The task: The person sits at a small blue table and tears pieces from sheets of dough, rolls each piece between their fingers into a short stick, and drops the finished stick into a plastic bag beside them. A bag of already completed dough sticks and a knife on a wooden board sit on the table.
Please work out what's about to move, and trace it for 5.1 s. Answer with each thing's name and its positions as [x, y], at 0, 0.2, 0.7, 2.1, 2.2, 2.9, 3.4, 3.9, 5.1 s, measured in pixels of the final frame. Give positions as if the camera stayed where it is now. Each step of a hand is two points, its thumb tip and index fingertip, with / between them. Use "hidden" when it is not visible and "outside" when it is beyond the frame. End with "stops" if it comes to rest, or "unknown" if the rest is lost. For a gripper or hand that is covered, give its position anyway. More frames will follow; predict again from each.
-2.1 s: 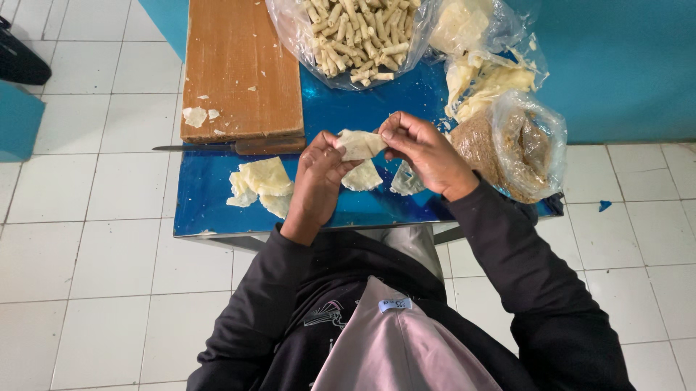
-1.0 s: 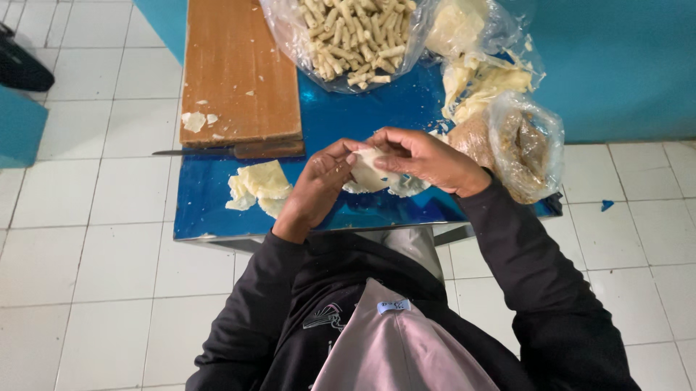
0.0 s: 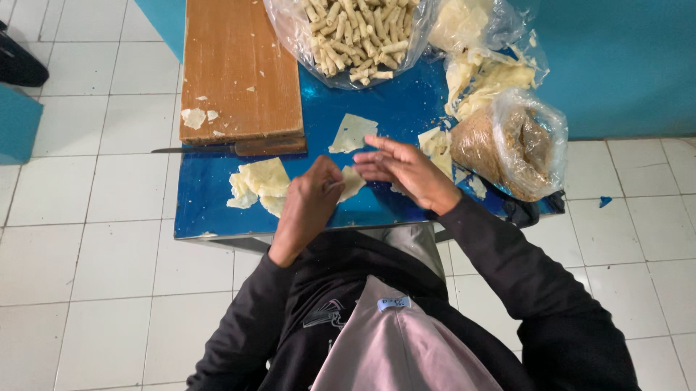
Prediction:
thin pale dough piece: [352, 134] [352, 134] [350, 155] [359, 154] stops
left hand: [340, 187]/[333, 175] [331, 185]/[318, 164] [326, 187]/[321, 163] [337, 158]/[332, 152] [339, 162]/[331, 150] [337, 160]/[329, 151] [334, 155]/[329, 151] [332, 159]/[326, 152] [347, 150]/[338, 125]
right hand: [377, 155]/[364, 143] [373, 143]/[369, 126] [370, 153]/[363, 148] [402, 146]/[375, 147] [381, 151]/[361, 147] [389, 141]/[365, 121] [430, 129]/[397, 109] [536, 170]/[532, 165] [381, 149]/[357, 150]

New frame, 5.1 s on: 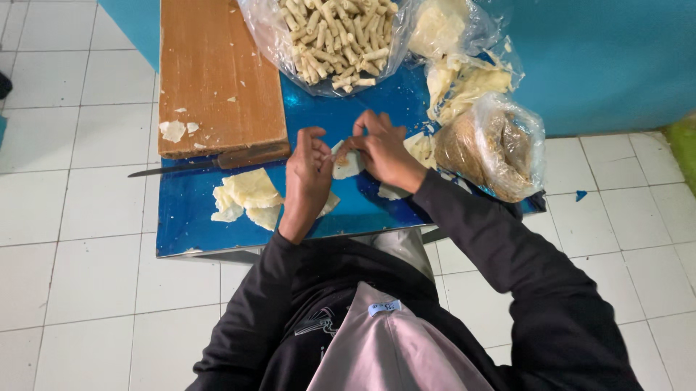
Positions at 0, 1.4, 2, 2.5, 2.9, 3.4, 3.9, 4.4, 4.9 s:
thin pale dough piece: [346, 161] [344, 159] [346, 156] [344, 154] [345, 152] [341, 151] [342, 142] [340, 137] [389, 94]
left hand: [332, 157]/[322, 132] [344, 183]/[343, 161] [339, 154]/[340, 151] [337, 161]/[337, 157] [337, 161]/[339, 151] [331, 156]/[337, 144] [315, 171]/[317, 156] [314, 196]/[300, 186] [314, 195]/[308, 185]
right hand: [365, 155]/[341, 156] [361, 171]/[355, 166] [352, 163]/[349, 157] [347, 165]/[352, 160] [349, 157]/[348, 152] [349, 154]/[349, 143] [364, 149]/[342, 131] [348, 147]/[340, 132] [401, 94]/[392, 82]

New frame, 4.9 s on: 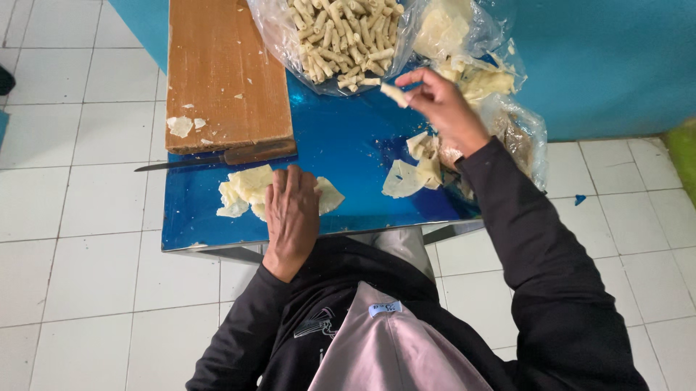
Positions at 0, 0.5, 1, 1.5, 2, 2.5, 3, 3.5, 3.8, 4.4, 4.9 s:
triangular dough piece: [328, 195] [328, 195] [334, 169] [358, 151] [335, 168] [345, 175] [352, 171] [357, 169] [361, 171] [369, 173] [361, 166]
left hand: [318, 194]/[313, 183] [321, 185]/[316, 173] [317, 164]/[319, 156] [328, 166]/[332, 159] [337, 168]/[320, 150] [333, 178]/[324, 147] [347, 177]/[329, 137] [350, 176]/[336, 133] [357, 179]/[342, 136] [354, 185]/[348, 140] [348, 174]/[338, 128]
right hand: [406, 95]/[398, 83] [353, 17]/[336, 5] [340, 182]/[339, 167] [371, 146]/[365, 144] [353, 171]/[341, 148] [396, 147]/[388, 127] [353, 177]/[357, 161] [381, 163]/[375, 151] [371, 167]/[373, 162] [426, 132]/[421, 133] [417, 122]/[407, 119]

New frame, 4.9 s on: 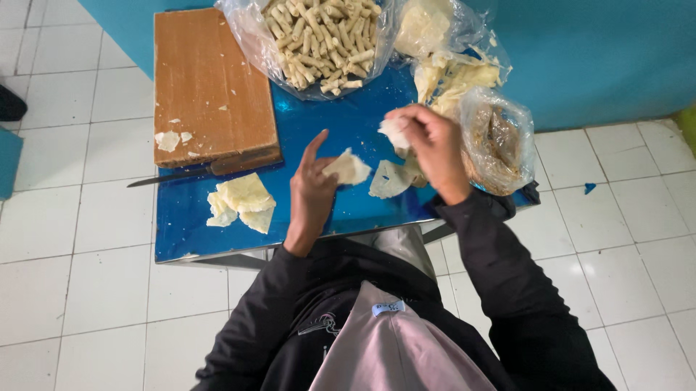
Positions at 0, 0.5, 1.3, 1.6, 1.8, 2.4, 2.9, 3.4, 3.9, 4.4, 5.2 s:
triangular dough piece: [347, 168] [326, 176] [335, 179] [336, 179] [336, 179] [332, 179] [328, 177] [334, 176] stops
left hand: [336, 177]/[323, 132] [313, 187]/[311, 161] [324, 212]/[335, 186] [326, 207]/[333, 185] [328, 203]/[327, 185] [332, 206]/[327, 182] [318, 197]/[320, 171] [334, 206]/[335, 184] stops
right hand: [399, 121]/[390, 119] [338, 196]/[333, 186] [333, 154]/[335, 152] [384, 126]/[375, 127] [379, 168]/[371, 162] [347, 188]/[347, 181] [343, 184]/[342, 179] [434, 106]/[416, 110] [447, 107]/[426, 108] [454, 102]/[427, 106] [366, 165]/[335, 153]

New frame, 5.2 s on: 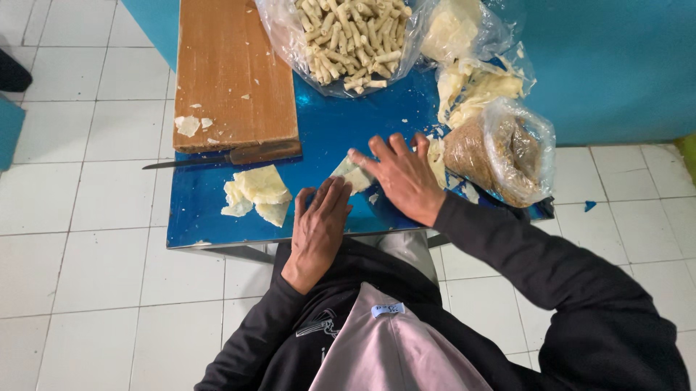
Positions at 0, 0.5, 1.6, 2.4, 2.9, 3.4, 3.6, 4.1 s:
left hand: [349, 207]/[348, 184] [346, 207]/[348, 186] [338, 191]/[323, 180] [328, 183]/[323, 181] [340, 177]/[331, 162] [348, 196]/[344, 170] [347, 190]/[343, 169] [339, 185]/[338, 172]
right hand: [383, 167]/[353, 153] [380, 167]/[342, 159] [521, 171]/[518, 174] [348, 177]/[351, 175] [382, 186]/[350, 180] [380, 196]/[368, 187] [397, 187]/[380, 181] [386, 195]/[374, 182]

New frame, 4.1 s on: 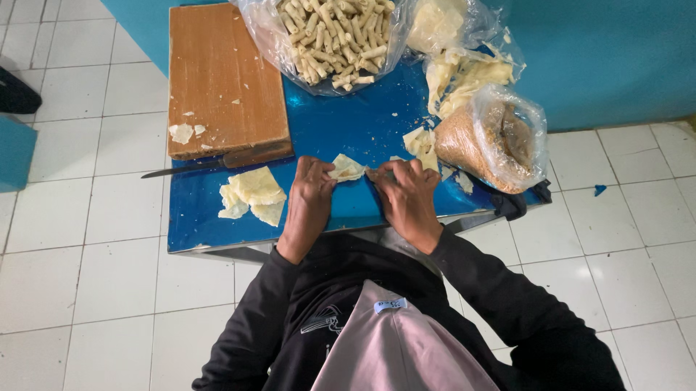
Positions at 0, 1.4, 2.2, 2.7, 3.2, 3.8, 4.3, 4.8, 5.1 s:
triangular dough piece: [347, 168] [342, 172] [344, 168] [343, 164] [340, 157] [336, 152] [345, 132] hidden hidden
left hand: [333, 182]/[331, 169] [344, 186]/[342, 174] [338, 179]/[336, 171] [337, 173]/[335, 161] [334, 163]/[333, 151] [233, 191]/[221, 176] [240, 203]/[219, 188] [233, 188]/[226, 189] [247, 180]/[240, 178]
right hand: [380, 189]/[368, 177] [348, 178]/[348, 172] [348, 178]/[348, 164] [357, 171]/[352, 161] [353, 164]/[346, 155] [346, 155]/[345, 152] [364, 137]/[352, 133] [261, 173]/[259, 164] [269, 175]/[267, 169]

